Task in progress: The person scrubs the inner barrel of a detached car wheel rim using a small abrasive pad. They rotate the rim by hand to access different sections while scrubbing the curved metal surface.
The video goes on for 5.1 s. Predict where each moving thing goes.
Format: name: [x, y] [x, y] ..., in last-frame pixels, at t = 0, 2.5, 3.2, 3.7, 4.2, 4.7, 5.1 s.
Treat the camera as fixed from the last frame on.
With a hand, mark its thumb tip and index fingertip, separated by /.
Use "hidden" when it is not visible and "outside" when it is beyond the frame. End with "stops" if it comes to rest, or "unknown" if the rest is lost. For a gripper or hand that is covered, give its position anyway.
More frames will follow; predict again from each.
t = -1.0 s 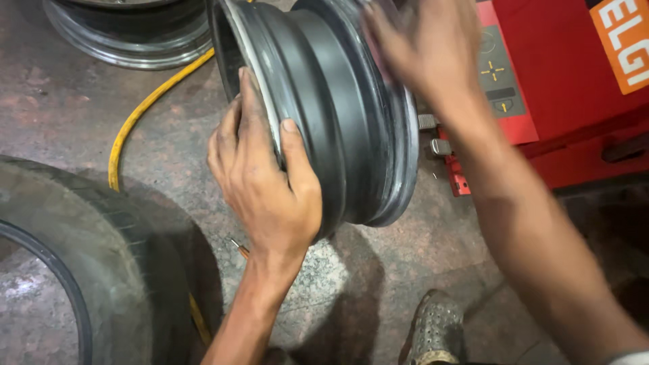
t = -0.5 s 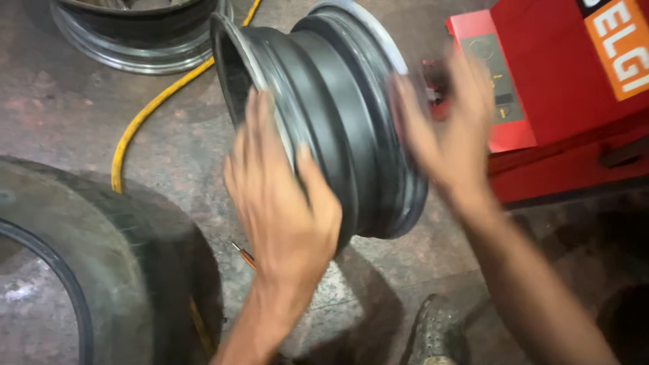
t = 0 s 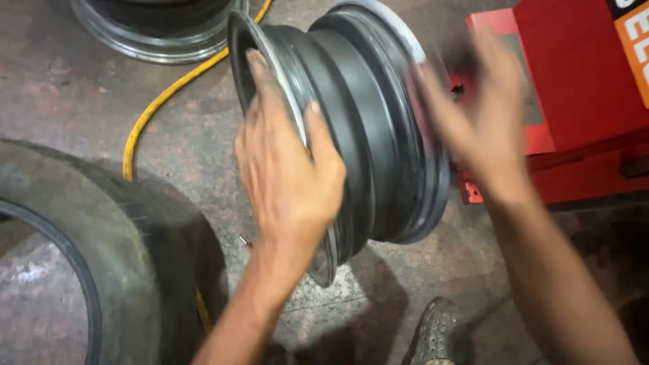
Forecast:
dark grey wheel rim: [343, 134] [347, 135] [349, 140] [349, 134] [349, 127] [345, 125] [338, 120]
small abrasive pad: [419, 99] [374, 258] [413, 172] [403, 142] [407, 147] [391, 100] [390, 111]
left hand: [311, 111]/[249, 55] [293, 33]/[278, 41] [291, 47]/[262, 39] unknown
right hand: [420, 71]/[438, 55] [375, 258]/[383, 248] [413, 160]/[422, 146] [405, 158]/[412, 133] [401, 154]/[410, 129] [394, 133]/[404, 99] [380, 136]/[401, 94]

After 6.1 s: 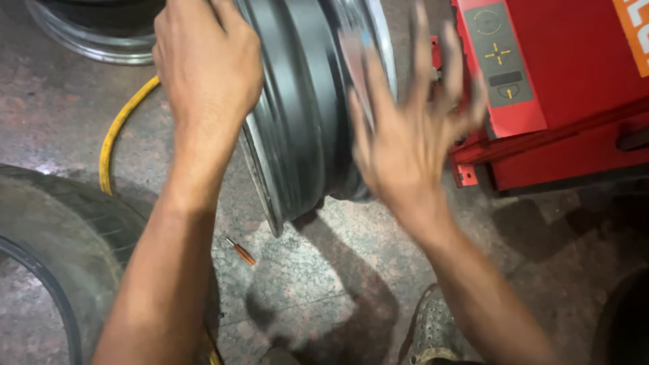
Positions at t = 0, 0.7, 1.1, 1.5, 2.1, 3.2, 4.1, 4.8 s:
dark grey wheel rim: [302, 99] [307, 96] [296, 107] [295, 119] [330, 138] [311, 100] [307, 110] [319, 129]
small abrasive pad: [357, 69] [355, 18] [343, 40] [348, 72] [400, 200] [376, 140] [368, 106] [399, 163]
left hand: outside/[211, 2] outside [230, 46]/outside [252, 115]/[196, 59] [248, 35]/[227, 29] [268, 79]/[212, 34] [269, 128]/[223, 81] [254, 92]/[236, 67]
right hand: [357, 103]/[369, 58] [352, 47]/[354, 12] [349, 69]/[351, 34] [348, 95]/[339, 52] [391, 210]/[405, 181] [367, 150]/[382, 110] [366, 123]/[366, 76] [391, 172]/[398, 131]

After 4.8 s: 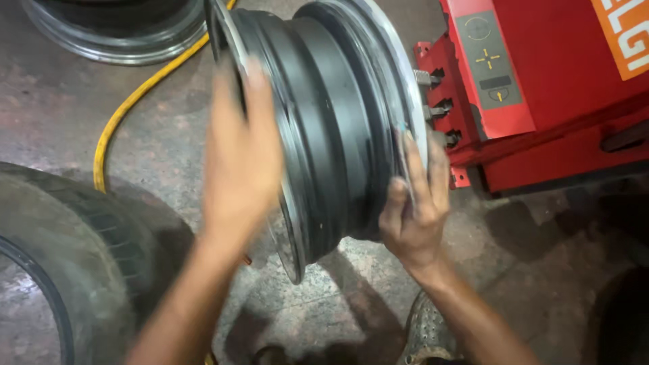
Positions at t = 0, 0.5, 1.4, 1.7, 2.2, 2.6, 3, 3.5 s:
dark grey wheel rim: [327, 127] [321, 88] [316, 88] [317, 98] [322, 109] [323, 122] [340, 144] [345, 138]
small abrasive pad: [404, 162] [386, 178] [380, 106] [379, 89] [394, 100] [374, 61] [416, 143] [410, 150]
left hand: [266, 88]/[246, 63] [304, 124]/[261, 73] [271, 60]/[252, 41] [291, 132]/[267, 98] [302, 140]/[261, 91] [309, 171]/[268, 121] [307, 91]/[244, 40] [314, 81]/[269, 16]
right hand: [396, 170]/[404, 130] [375, 185]/[391, 155] [373, 110]/[385, 67] [372, 106]/[381, 68] [383, 110]/[390, 75] [374, 91]/[380, 54] [411, 151]/[423, 118] [409, 166]/[419, 134]

